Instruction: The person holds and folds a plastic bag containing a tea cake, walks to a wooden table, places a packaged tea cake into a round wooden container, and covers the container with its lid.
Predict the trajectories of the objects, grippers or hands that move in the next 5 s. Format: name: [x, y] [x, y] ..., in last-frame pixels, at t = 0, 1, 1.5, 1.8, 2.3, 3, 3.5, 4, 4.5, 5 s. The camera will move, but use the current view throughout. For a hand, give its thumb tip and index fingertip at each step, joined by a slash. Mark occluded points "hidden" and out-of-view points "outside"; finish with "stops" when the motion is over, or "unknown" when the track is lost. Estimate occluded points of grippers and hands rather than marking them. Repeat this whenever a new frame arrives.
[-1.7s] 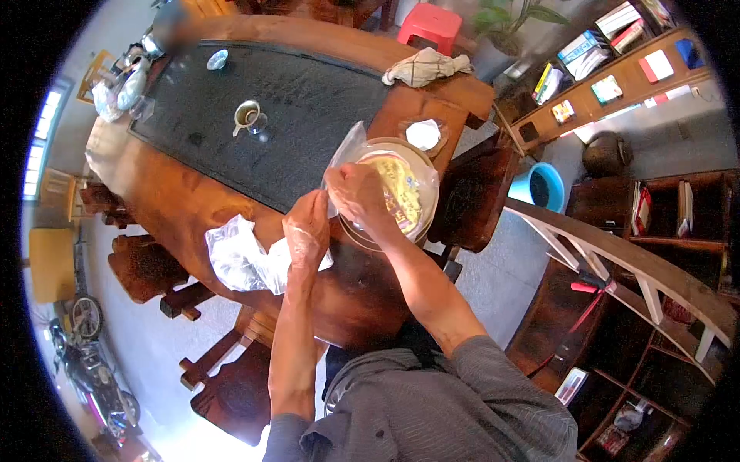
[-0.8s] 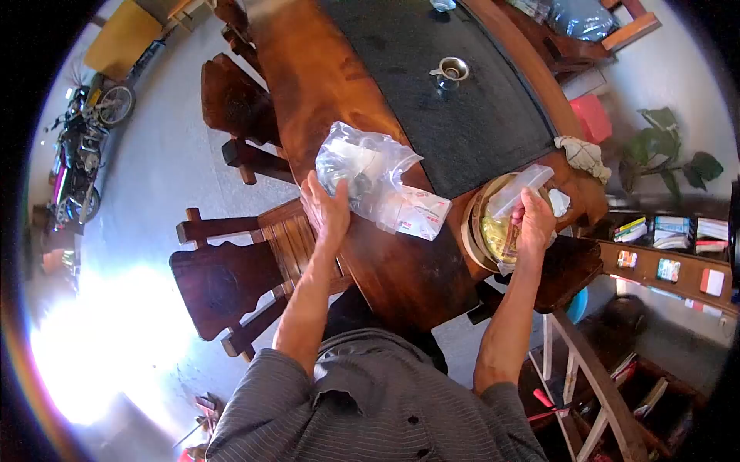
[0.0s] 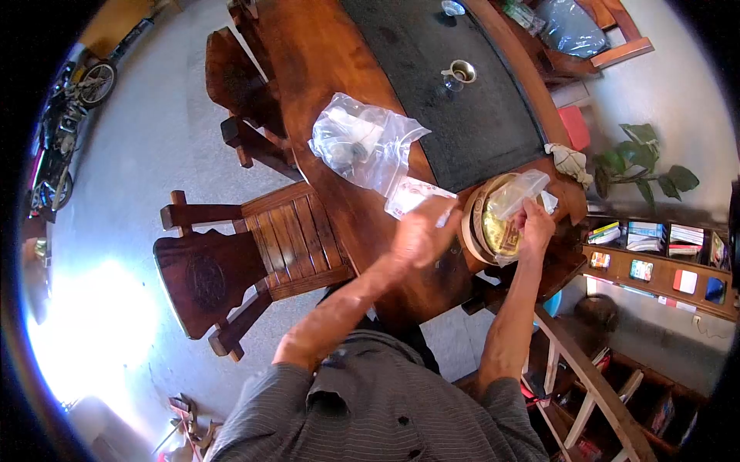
yellow-wrapped round tea cake in a clear zip bag: [506, 219] [525, 225] [533, 224] [530, 217] [521, 213] [520, 211] [520, 212] [522, 213] [526, 213] [533, 214]
left hand: [450, 214]/[452, 202] [516, 191]/[510, 195] [520, 188]/[512, 189] [504, 163]/[493, 171] [502, 201]/[459, 166] [487, 192]/[485, 187] [490, 193]/[483, 189] [497, 196]/[489, 181] [496, 184]/[490, 181] [467, 140]/[470, 147]
right hand: [526, 198]/[523, 206] [529, 199]/[525, 206] [527, 200]/[523, 210] [528, 202]/[522, 205] [503, 192]/[520, 180] [517, 198]/[530, 186] [524, 198]/[534, 186] [504, 194]/[514, 179] [518, 185]/[523, 178] [535, 180]/[537, 174]

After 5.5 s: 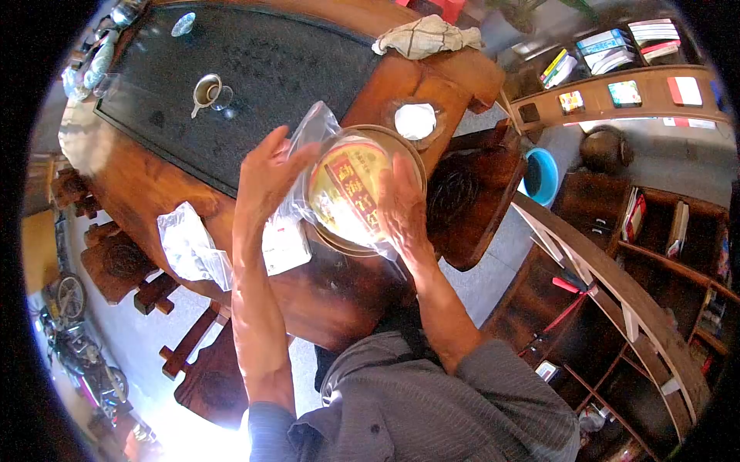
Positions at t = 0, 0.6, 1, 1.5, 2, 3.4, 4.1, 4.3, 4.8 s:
yellow-wrapped round tea cake in a clear zip bag: [353, 191] [343, 194] [345, 190] [332, 200] [345, 196] [339, 196] stops
left hand: [303, 146]/[290, 136] [277, 146]/[282, 151] [282, 198]/[288, 196] [271, 212]/[259, 200] [290, 172]/[280, 138] [277, 141]/[280, 146] [277, 144]/[280, 148] [275, 144]/[279, 150] [273, 151]/[274, 159]
right hand: [383, 180]/[391, 159] [373, 178]/[393, 166] [311, 220]/[309, 184] [312, 143]/[329, 109] [285, 157]/[288, 135] [284, 130]/[284, 131] [280, 139]/[285, 138] [279, 136]/[283, 139] [280, 128]/[288, 136]

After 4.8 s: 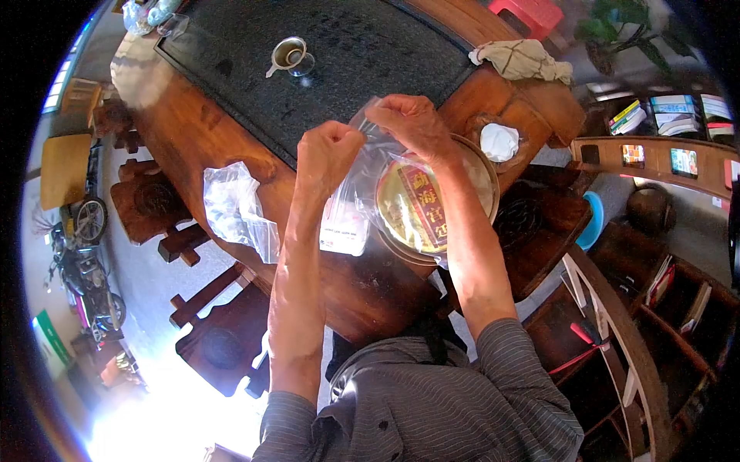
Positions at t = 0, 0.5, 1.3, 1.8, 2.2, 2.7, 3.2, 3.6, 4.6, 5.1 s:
yellow-wrapped round tea cake in a clear zip bag: [414, 203] [415, 200] [410, 200] [418, 202] [426, 203] [443, 209] [433, 208] [421, 208] [406, 228] [406, 228]
clear zip bag with a yellow card: [237, 209] [237, 209] [237, 209] [237, 209] [237, 209] [237, 209] [237, 209] [237, 209] [213, 220] [184, 252]
left hand: [355, 136]/[353, 144] [339, 170]/[338, 174] [324, 198]/[323, 202] [323, 207]/[319, 204] [347, 216]/[348, 210] [421, 249]/[414, 246] [434, 255]/[440, 222] [435, 266]/[429, 245] [220, 259]/[210, 249] [141, 304]/[147, 298]
right hand: [370, 114]/[375, 124] [373, 110]/[376, 119] [375, 105]/[375, 112] [388, 97]/[382, 89] [426, 167]/[435, 147] [468, 175]/[472, 156] [419, 185]/[423, 166] [421, 176]/[434, 150] [350, 244]/[350, 218] [236, 293]/[225, 255]

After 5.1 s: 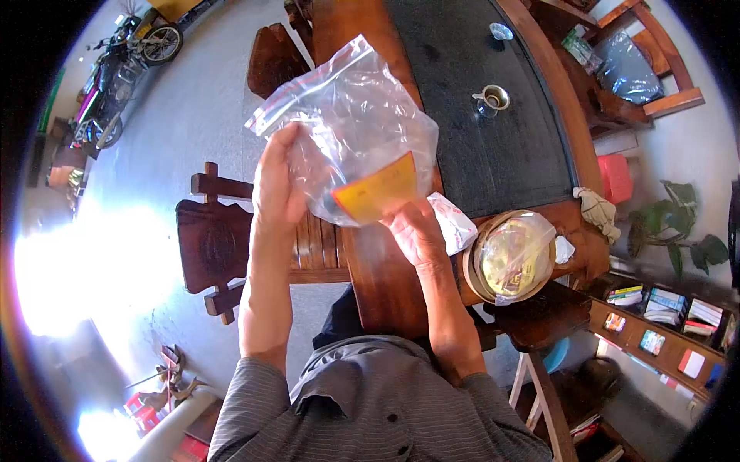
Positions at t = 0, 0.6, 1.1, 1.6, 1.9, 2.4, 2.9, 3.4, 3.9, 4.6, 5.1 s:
clear zip bag with a yellow card: [356, 136] [391, 160] [402, 158] [417, 162] [433, 160] [437, 160] stops
left hand: [284, 124]/[304, 127] [359, 197]/[374, 179] [373, 198]/[381, 182] [378, 201]/[392, 180] [394, 216]/[404, 191] [401, 214]/[411, 202] [393, 210]/[408, 204] [390, 199]/[405, 191] [395, 196]/[408, 189] [407, 195]/[413, 183] [406, 193]/[413, 182]
right hand: [414, 206]/[395, 173] [429, 204]/[429, 181] [432, 219]/[434, 191] [434, 218]/[444, 188] [450, 216]/[453, 192] [453, 217]/[455, 194] [473, 212]/[460, 189] [470, 212]/[454, 189] [447, 215]/[457, 190] [446, 208]/[461, 183] [472, 204]/[458, 183]

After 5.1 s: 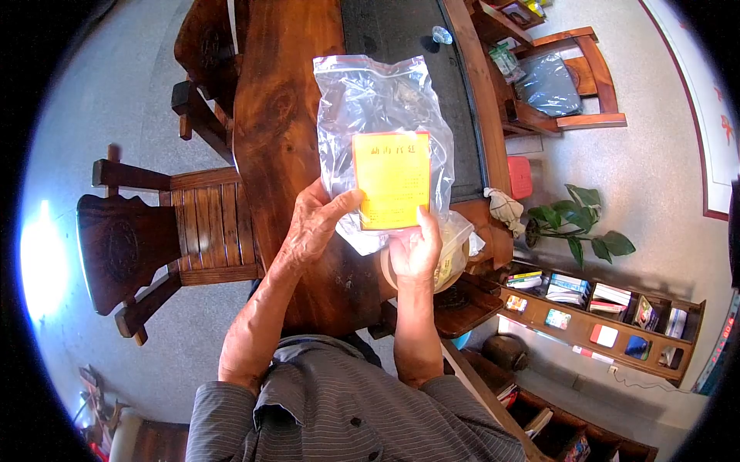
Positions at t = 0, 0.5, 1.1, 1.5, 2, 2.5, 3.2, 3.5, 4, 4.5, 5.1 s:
left hand: [358, 193]/[361, 180] [358, 196]/[362, 182] [359, 198]/[362, 182] [359, 198]/[363, 184] [357, 198]/[362, 186] [356, 199]/[361, 187] [352, 202]/[360, 188] [351, 206]/[357, 192] [348, 208]/[356, 194] [349, 211]/[356, 195] [350, 216]/[355, 198]
right hand: [425, 207]/[407, 183] [434, 206]/[412, 184] [432, 208]/[412, 187] [431, 209]/[412, 188] [430, 211]/[410, 189] [429, 214]/[408, 192] [431, 216]/[406, 195] [432, 218]/[407, 196] [433, 221]/[404, 199] [435, 225]/[405, 201] [437, 228]/[405, 203]

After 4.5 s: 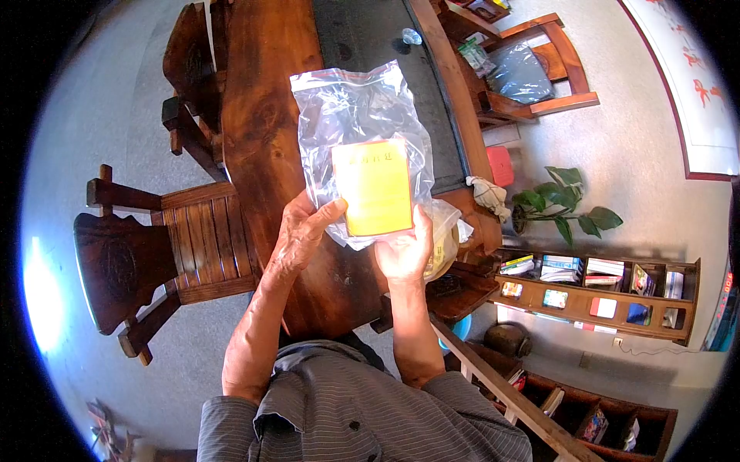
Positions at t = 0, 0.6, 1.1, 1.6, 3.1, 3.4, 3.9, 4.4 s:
clear zip bag with a yellow card: [364, 155] [365, 156] [371, 129] [392, 179] [395, 194] [404, 201] [284, 166] [297, 190]
left hand: [341, 202]/[347, 188] [343, 206]/[345, 191] [339, 222]/[332, 195] [361, 262]/[358, 237] [351, 246]/[349, 226] [335, 250]/[336, 231] [265, 201]/[266, 198] [280, 240]/[279, 261]
right hand: [423, 207]/[392, 189] [424, 210]/[392, 190] [391, 219]/[376, 204] [393, 214]/[383, 198] [412, 216]/[386, 210] [388, 244]/[377, 215] [443, 256]/[436, 248] [453, 270]/[455, 269]

